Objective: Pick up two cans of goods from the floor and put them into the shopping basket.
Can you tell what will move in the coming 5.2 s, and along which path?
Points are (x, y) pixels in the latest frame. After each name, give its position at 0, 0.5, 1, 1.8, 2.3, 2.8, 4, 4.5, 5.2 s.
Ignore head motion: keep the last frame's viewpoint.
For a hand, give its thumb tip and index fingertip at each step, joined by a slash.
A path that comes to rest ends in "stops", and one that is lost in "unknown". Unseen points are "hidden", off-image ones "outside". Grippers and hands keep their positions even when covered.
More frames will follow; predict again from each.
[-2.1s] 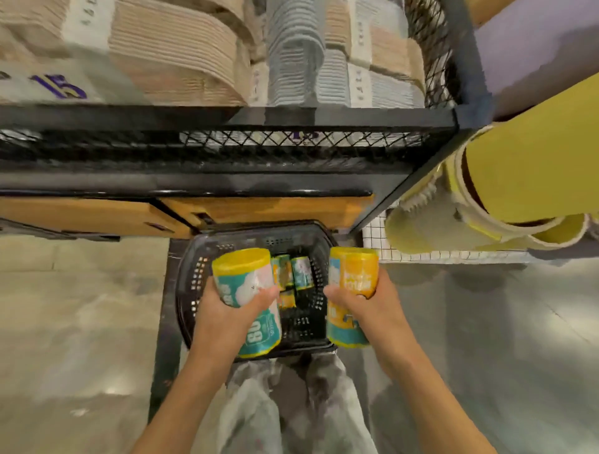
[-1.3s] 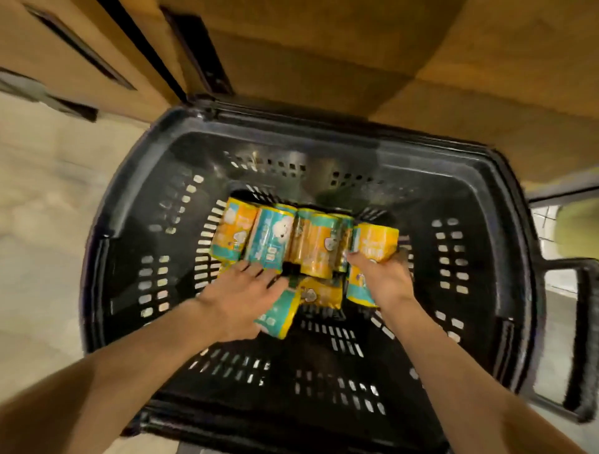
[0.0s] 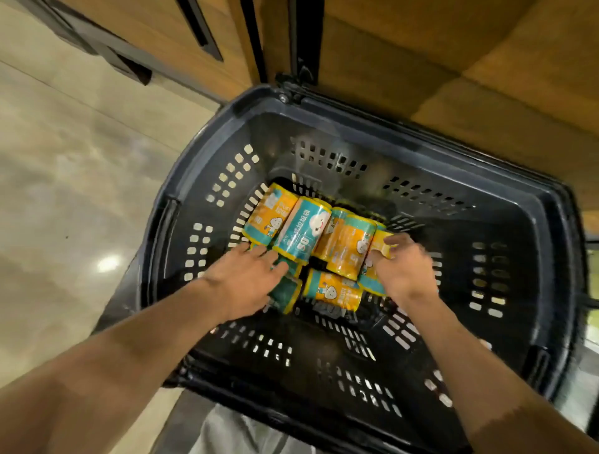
teal can with yellow lid: (279, 291) (267, 284) stops
orange can with teal band: (377, 264) (392, 268) stops
right hand: (365, 248)/(382, 238) (342, 284)/(356, 212) unknown

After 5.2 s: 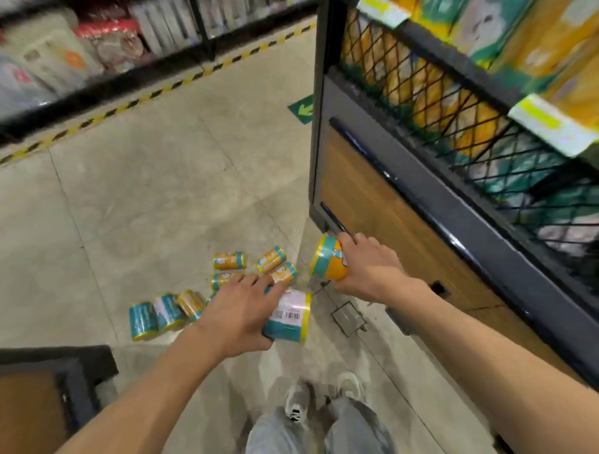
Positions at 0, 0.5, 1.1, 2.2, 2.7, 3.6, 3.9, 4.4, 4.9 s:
teal can with yellow lid: (281, 315) (557, 370) hidden hidden hidden hidden hidden outside outside
orange can with teal band: (334, 259) outside hidden hidden hidden hidden hidden outside outside
left hand: (268, 342)/(276, 295) outside/(557, 307) unknown
right hand: (333, 284)/(337, 241) outside unknown

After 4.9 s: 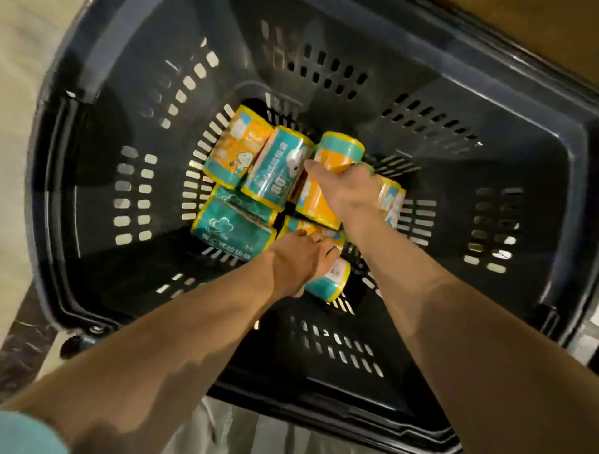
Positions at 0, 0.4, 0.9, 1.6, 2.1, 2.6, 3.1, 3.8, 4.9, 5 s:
teal can with yellow lid: (323, 276) (319, 268) (302, 261) (302, 261) (302, 261) (302, 261) (302, 261) hidden hidden hidden
orange can with teal band: (329, 180) (328, 165) (328, 168) (308, 180) (308, 184) (302, 202) (302, 202) hidden hidden hidden
left hand: (294, 284)/(332, 243) (302, 282)/(331, 237) (267, 264)/(287, 218) (218, 200)/(221, 179) (213, 192)/(220, 167) (94, 84)/(122, 69) unknown
right hand: (300, 151)/(338, 171) (297, 138)/(334, 160) (299, 143)/(340, 160) (288, 162)/(339, 168) (282, 171)/(339, 170) (319, 128)/(333, 137) unknown

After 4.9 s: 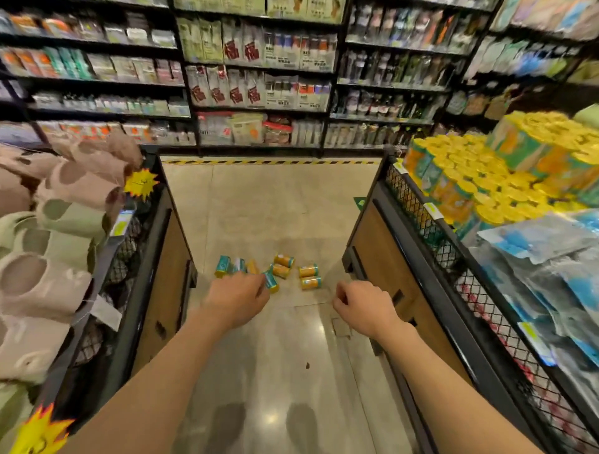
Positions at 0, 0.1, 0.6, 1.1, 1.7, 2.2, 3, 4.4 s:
teal can with yellow lid: (271, 281) (271, 281) (271, 281) (271, 281) (270, 284) (280, 277) (331, 159) hidden
orange can with teal band: (311, 283) (311, 283) (311, 283) (311, 283) (308, 284) (308, 279) (367, 176) hidden
left hand: (267, 286)/(256, 296) (276, 262)/(265, 270) (295, 203)/(290, 210) (278, 242)/(284, 237) (263, 285)/(277, 283) (279, 282)/(286, 272) (342, 157)/(335, 154) unknown
right hand: (334, 297)/(341, 304) (333, 269)/(340, 276) (334, 203)/(337, 207) (314, 238)/(316, 237) (306, 288)/(302, 277) (307, 282)/(303, 270) (356, 165)/(368, 161) unknown

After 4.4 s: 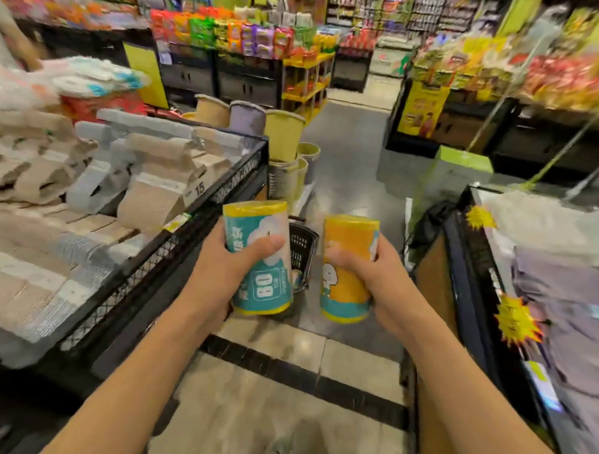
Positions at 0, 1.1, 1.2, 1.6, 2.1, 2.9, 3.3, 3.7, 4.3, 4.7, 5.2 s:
teal can with yellow lid: (258, 257) (319, 143) (315, 142) (282, 153) (271, 196) (274, 284) (272, 294) (269, 294) (261, 292) (266, 287) (269, 285)
orange can with teal band: (349, 269) (365, 142) (357, 139) (315, 140) (287, 177) (281, 266) (281, 280) (277, 282) (269, 280) (270, 277) (273, 273)
left hand: (278, 244)/(266, 224) (332, 129)/(313, 136) (327, 130)/(309, 134) (289, 141)/(272, 147) (271, 184)/(259, 195) (272, 272)/(265, 284) (272, 284)/(263, 296) (270, 284)/(262, 298) (262, 283)/(253, 296) (264, 281)/(256, 289) (273, 258)/(261, 261)
right hand: (323, 254)/(335, 234) (355, 135)/(357, 133) (347, 133)/(348, 132) (307, 137)/(305, 137) (280, 178)/(276, 177) (273, 268)/(272, 267) (275, 283)/(277, 277) (271, 283)/(274, 278) (262, 281)/(267, 276) (266, 275)/(267, 270) (273, 247)/(268, 247)

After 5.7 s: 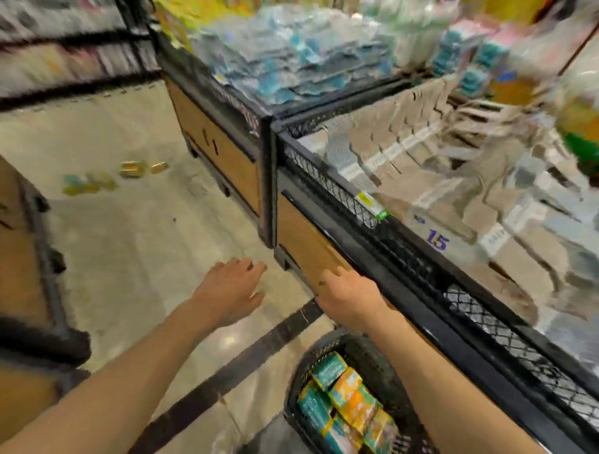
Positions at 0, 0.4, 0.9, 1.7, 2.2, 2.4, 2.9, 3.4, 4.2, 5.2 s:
orange can with teal band: (131, 172) (131, 172) (131, 172) (131, 172) (131, 172) (131, 172) (131, 172) (134, 175) (88, 91) outside
orange can with teal band: (158, 168) (158, 168) (158, 168) (158, 168) (158, 168) (158, 168) (158, 168) (156, 169) (117, 88) outside
left hand: (268, 289)/(267, 264) (60, 218)/(57, 198) (2, 126)/outside (24, 46)/(18, 42) (57, 49)/(55, 50) (72, 66)/(69, 65) (115, 148)/(116, 141) (134, 178)/(135, 171) (93, 82)/(86, 86) outside
right hand: (317, 293)/(321, 282) (144, 213)/(151, 197) (84, 122)/(87, 112) (74, 45)/(79, 44) (87, 43)/(91, 43) (102, 60)/(105, 59) (139, 136)/(137, 133) (153, 170)/(151, 165) (105, 85)/(112, 82) outside

